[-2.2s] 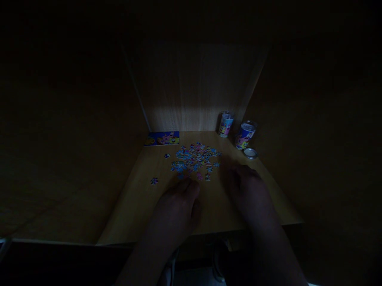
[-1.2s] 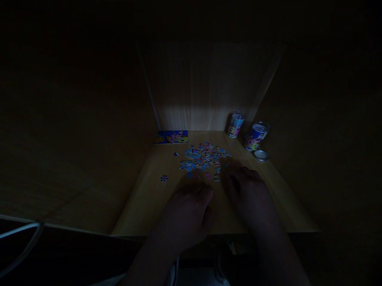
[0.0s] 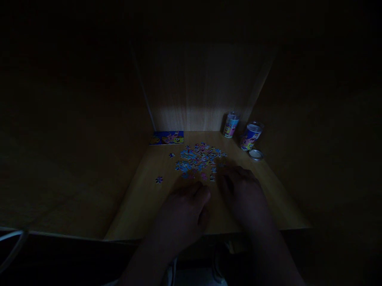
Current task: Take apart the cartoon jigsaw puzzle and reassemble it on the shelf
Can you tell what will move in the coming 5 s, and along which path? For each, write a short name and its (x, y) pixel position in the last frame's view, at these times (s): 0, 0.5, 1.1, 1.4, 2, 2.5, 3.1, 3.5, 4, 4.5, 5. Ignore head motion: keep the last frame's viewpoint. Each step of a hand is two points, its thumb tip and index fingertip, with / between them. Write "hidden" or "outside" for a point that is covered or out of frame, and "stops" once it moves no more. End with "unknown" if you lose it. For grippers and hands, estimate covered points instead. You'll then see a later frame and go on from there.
left hand: (199, 208)/(204, 209) (200, 209)/(204, 211) (199, 207)/(205, 209) (200, 205)/(207, 206) (200, 207)/(207, 206) (199, 207)/(206, 207) (199, 206)/(206, 206) (199, 205)/(208, 203) (195, 208)/(210, 203) (197, 204)/(207, 203) (193, 207)/(209, 198)
right hand: (225, 178)/(221, 178) (224, 178)/(221, 179) (224, 178)/(222, 171) (221, 179)/(219, 163) (220, 180)/(221, 177) (221, 183)/(210, 178) (220, 179)/(218, 168) (226, 177)/(232, 166) stops

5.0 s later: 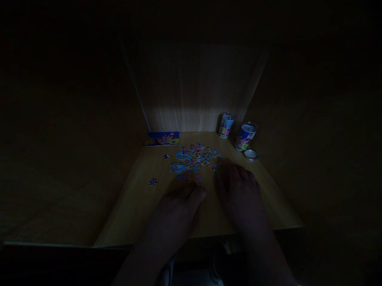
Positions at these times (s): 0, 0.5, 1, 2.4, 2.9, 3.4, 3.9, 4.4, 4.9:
left hand: (187, 209)/(204, 200) (187, 205)/(200, 206) (187, 204)/(203, 198) (186, 205)/(201, 204) (197, 193)/(198, 176) (189, 190)/(195, 176) (185, 187)/(190, 182) (179, 192)/(185, 181) (180, 196)/(193, 178)
right hand: (221, 178)/(226, 167) (221, 178)/(225, 167) (223, 179)/(220, 171) (220, 179)/(217, 173) (210, 184)/(204, 167) (198, 190)/(187, 171) (194, 193)/(186, 175) (193, 194)/(184, 185) (198, 188)/(194, 190)

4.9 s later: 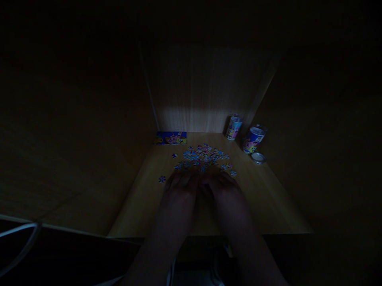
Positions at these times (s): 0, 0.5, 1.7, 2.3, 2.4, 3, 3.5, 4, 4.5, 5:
blue, pink and white jigsaw piece: hidden hidden hidden hidden hidden hidden hidden hidden (203, 160) (202, 176)
left hand: (188, 194)/(200, 178) (190, 195)/(203, 177) (208, 197)/(215, 194) (199, 192)/(208, 184) (199, 192)/(208, 184) (199, 194)/(208, 185) (199, 194)/(207, 187) (198, 193)/(208, 182) (188, 195)/(201, 180) (196, 190)/(204, 188)
right hand: (205, 187)/(201, 189) (219, 183)/(211, 180) (215, 184)/(207, 175) (217, 184)/(208, 176) (218, 183)/(208, 176) (207, 152)/(203, 154) (208, 152)/(208, 152) (210, 154)/(207, 153) (206, 161)/(205, 160) (203, 182)/(206, 181)

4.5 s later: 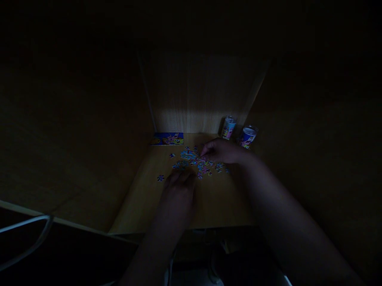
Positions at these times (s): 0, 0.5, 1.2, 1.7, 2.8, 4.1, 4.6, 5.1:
blue, pink and white jigsaw piece: (200, 159) (200, 174) (200, 176) (202, 177) hidden hidden hidden hidden
left hand: (186, 193)/(198, 178) (194, 187)/(201, 185) (196, 194)/(207, 187) (197, 193)/(207, 187) (197, 192)/(206, 187) (183, 191)/(201, 179) stops
right hand: (203, 160)/(202, 159) (200, 179)/(203, 178) (200, 178)/(200, 175) (201, 178)/(200, 176) (205, 153)/(205, 154) (213, 179)/(205, 169) (207, 179)/(203, 177) (205, 181)/(205, 179)

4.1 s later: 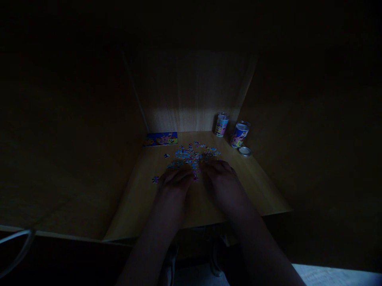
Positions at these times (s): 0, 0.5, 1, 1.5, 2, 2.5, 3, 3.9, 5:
left hand: (178, 191)/(197, 178) (181, 193)/(199, 181) (180, 192)/(197, 179) (182, 191)/(196, 179) (185, 190)/(197, 180) (185, 191)/(198, 180) (184, 192)/(198, 181) (179, 181)/(189, 174) (148, 177)/(149, 176)
right hand: (209, 177)/(200, 168) (203, 177)/(198, 175) (200, 179)/(200, 177) (200, 185)/(198, 183) (200, 185)/(196, 184) (199, 185)/(195, 183) (198, 184)/(195, 184) (215, 170)/(209, 168) (239, 166)/(236, 166)

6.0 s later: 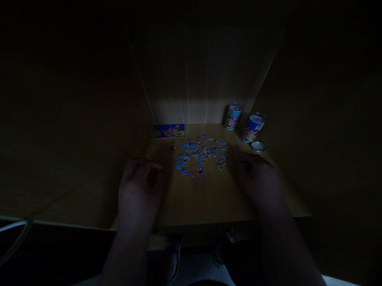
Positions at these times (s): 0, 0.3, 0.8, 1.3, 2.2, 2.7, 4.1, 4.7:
pink jigsaw piece: (201, 177) (201, 177) (201, 177) (201, 177) (201, 177) (201, 177) (209, 182) (210, 183)
pink and purple jigsaw piece: (192, 176) (192, 176) (192, 176) (192, 176) (192, 182) (193, 185) hidden hidden
left hand: (157, 171)/(160, 170) (158, 172)/(162, 171) (165, 173)/(170, 172) (165, 174)/(169, 175) (186, 184)/(189, 184) (188, 186)/(190, 186) (203, 193)/(214, 188) (205, 195)/(214, 192)
right hand: (244, 164)/(239, 164) (243, 164)/(239, 164) (242, 165)/(237, 165) (241, 165)/(236, 164) (235, 166)/(230, 167) (227, 169)/(221, 169) (214, 182)/(221, 190) (210, 182)/(219, 190)

